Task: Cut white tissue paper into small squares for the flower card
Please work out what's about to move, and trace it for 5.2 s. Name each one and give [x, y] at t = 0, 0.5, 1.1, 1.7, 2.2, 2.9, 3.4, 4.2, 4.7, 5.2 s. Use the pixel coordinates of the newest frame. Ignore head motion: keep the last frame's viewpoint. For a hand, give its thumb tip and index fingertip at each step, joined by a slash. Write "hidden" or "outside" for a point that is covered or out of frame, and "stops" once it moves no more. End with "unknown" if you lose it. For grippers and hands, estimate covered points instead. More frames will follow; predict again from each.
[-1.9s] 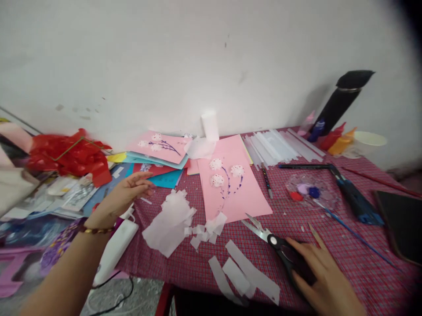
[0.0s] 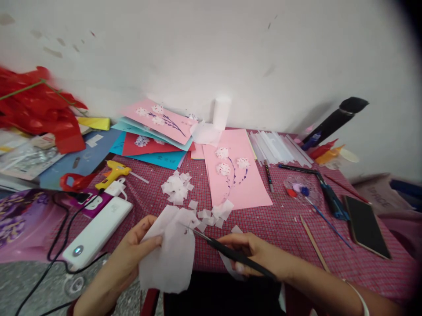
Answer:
black-handled scissors: [228, 251] [221, 257] [222, 264] [221, 268] [219, 265] [220, 266] [219, 254] [236, 233] [250, 241] [231, 245]
white tissue paper sheet: [169, 249] [163, 244] [170, 247] [170, 249] [179, 265] [179, 265] [169, 262] [139, 207] stops
white tissue paper strip: hidden hidden hidden hidden hidden hidden hidden [198, 213] [190, 196] [184, 226]
left hand: [165, 238]/[161, 230] [160, 239]/[157, 208] [165, 245]/[154, 214] [167, 247]/[157, 215] [180, 251]/[174, 219] [179, 252]/[175, 221] [165, 236]/[165, 210] [200, 222]/[199, 214] [196, 197]/[190, 196] [185, 232]/[193, 210]
right hand: [232, 276]/[213, 248] [238, 288]/[212, 254] [236, 297]/[210, 260] [237, 310]/[211, 269] [232, 304]/[206, 264] [228, 308]/[206, 265] [230, 277]/[215, 270] [258, 248]/[233, 251] [271, 255]/[245, 258] [249, 256]/[230, 263]

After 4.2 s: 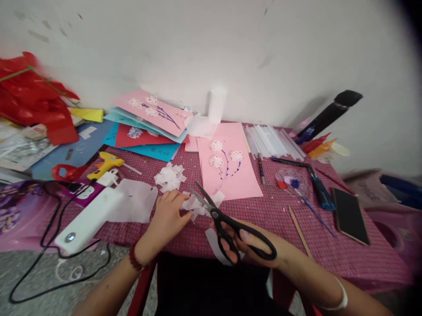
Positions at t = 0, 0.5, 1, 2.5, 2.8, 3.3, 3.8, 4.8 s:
black-handled scissors: [223, 219] [236, 227] [217, 231] [207, 207] [205, 204] [206, 203] [205, 205] [202, 204]
white tissue paper strip: [189, 204] [180, 186] [173, 214] [170, 198] [171, 198] [171, 186] [172, 187] [175, 190]
left hand: [191, 212]/[191, 204] [185, 186]/[180, 186] [174, 219]/[184, 199] [180, 194]/[178, 195] [180, 194]/[180, 196] [175, 189]/[170, 193] [176, 186]/[176, 185] [177, 193]/[175, 197]
right hand: [241, 232]/[219, 237] [253, 239]/[231, 243] [232, 240]/[216, 247] [214, 213]/[202, 221] [212, 210]/[203, 219] [208, 214]/[200, 213] [210, 212]/[204, 219] [207, 213]/[204, 216]

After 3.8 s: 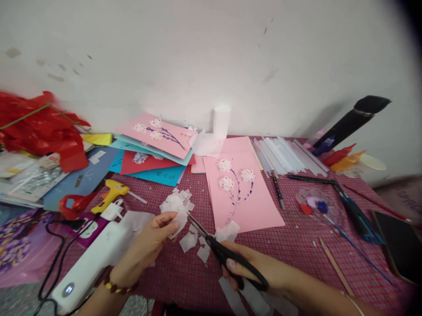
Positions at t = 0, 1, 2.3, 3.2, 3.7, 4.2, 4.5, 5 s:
black-handled scissors: [218, 248] [214, 245] [216, 235] [260, 231] [283, 220] [302, 221] [298, 219] [291, 223]
white tissue paper strip: [178, 223] [181, 227] [177, 204] hidden hidden hidden hidden hidden
left hand: [183, 223]/[183, 219] [185, 230]/[182, 235] [178, 210]/[178, 188] [192, 217]/[188, 206] unknown
right hand: [225, 264]/[218, 265] [221, 262]/[217, 260] [231, 240]/[218, 251] [293, 243]/[255, 242] [301, 220]/[274, 236] [317, 231]/[284, 225] [312, 231]/[288, 232] [298, 232]/[280, 231]

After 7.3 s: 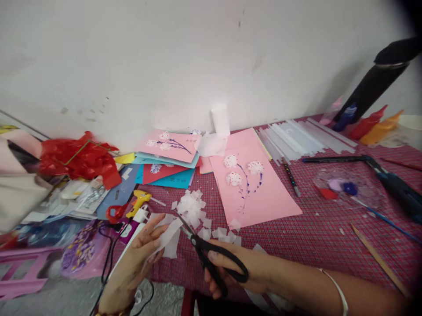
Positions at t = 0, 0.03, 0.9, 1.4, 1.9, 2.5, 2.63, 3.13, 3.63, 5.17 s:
black-handled scissors: [201, 247] [201, 246] [207, 235] [208, 233] [208, 237] [211, 229] [213, 230] [214, 235] [215, 233] [252, 222]
short white tissue paper strip: [167, 236] [167, 236] [177, 214] [178, 211] [180, 219] [180, 222] [180, 219] [180, 222] [184, 220] hidden
left hand: [165, 240]/[165, 215] [166, 238]/[165, 215] [181, 210]/[180, 198] [183, 208]/[181, 197] [187, 212]/[186, 199] [184, 217]/[180, 220] [184, 215]/[179, 218] [184, 217]/[180, 219] [188, 218]/[185, 219] [214, 242]/[214, 242]
right hand: [209, 255]/[204, 260] [209, 255]/[205, 259] [212, 244]/[212, 249] [214, 242]/[213, 246] [213, 247]/[213, 250] [218, 238]/[216, 242] [219, 239]/[214, 241] [219, 248]/[216, 245] [216, 241]/[219, 242] [278, 234]/[256, 240]

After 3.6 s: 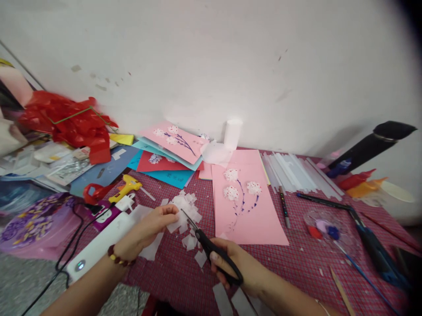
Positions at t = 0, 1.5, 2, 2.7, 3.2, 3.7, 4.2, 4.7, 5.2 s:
black-handled scissors: [206, 243] [251, 242] [299, 270] [268, 292] [205, 248] [200, 235] [201, 238] stops
long white tissue paper strip: hidden [271, 312] [241, 276] [206, 232] [173, 221] [169, 212] [172, 212] stops
left hand: [181, 220]/[177, 220] [202, 252]/[201, 252] unknown
right hand: [209, 253]/[206, 254] [279, 261]/[249, 261] [333, 304]/[295, 290] outside/[251, 298] [208, 264]/[199, 258] [203, 246]/[202, 251] [206, 253]/[204, 258] [206, 246]/[202, 249] [209, 250]/[201, 253]

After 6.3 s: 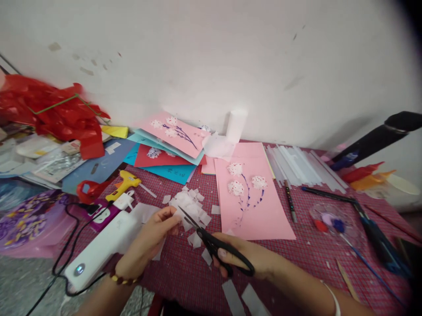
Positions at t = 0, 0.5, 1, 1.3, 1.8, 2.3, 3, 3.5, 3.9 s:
black-handled scissors: [209, 240] [210, 235] [256, 249] [272, 252] [261, 243] [248, 252] [207, 236] [239, 249] hidden
wide white tissue paper strip: [255, 301] [255, 301] [255, 301] [258, 313] [251, 292] [200, 249] [156, 222] [169, 245] [169, 206]
left hand: [184, 216]/[179, 221] [181, 218]/[183, 210] [219, 266]/[217, 269] [254, 302]/[272, 289] [256, 293]/[253, 304] [199, 268]/[193, 277] [161, 227]/[164, 213] [178, 247]/[178, 245] [174, 209]/[171, 216]
right hand: [217, 253]/[214, 257] [224, 239]/[211, 253] [285, 272]/[253, 264] [295, 274]/[273, 273] [280, 262]/[264, 264] [271, 284]/[245, 273] [216, 255]/[208, 249] [259, 277]/[233, 261] unknown

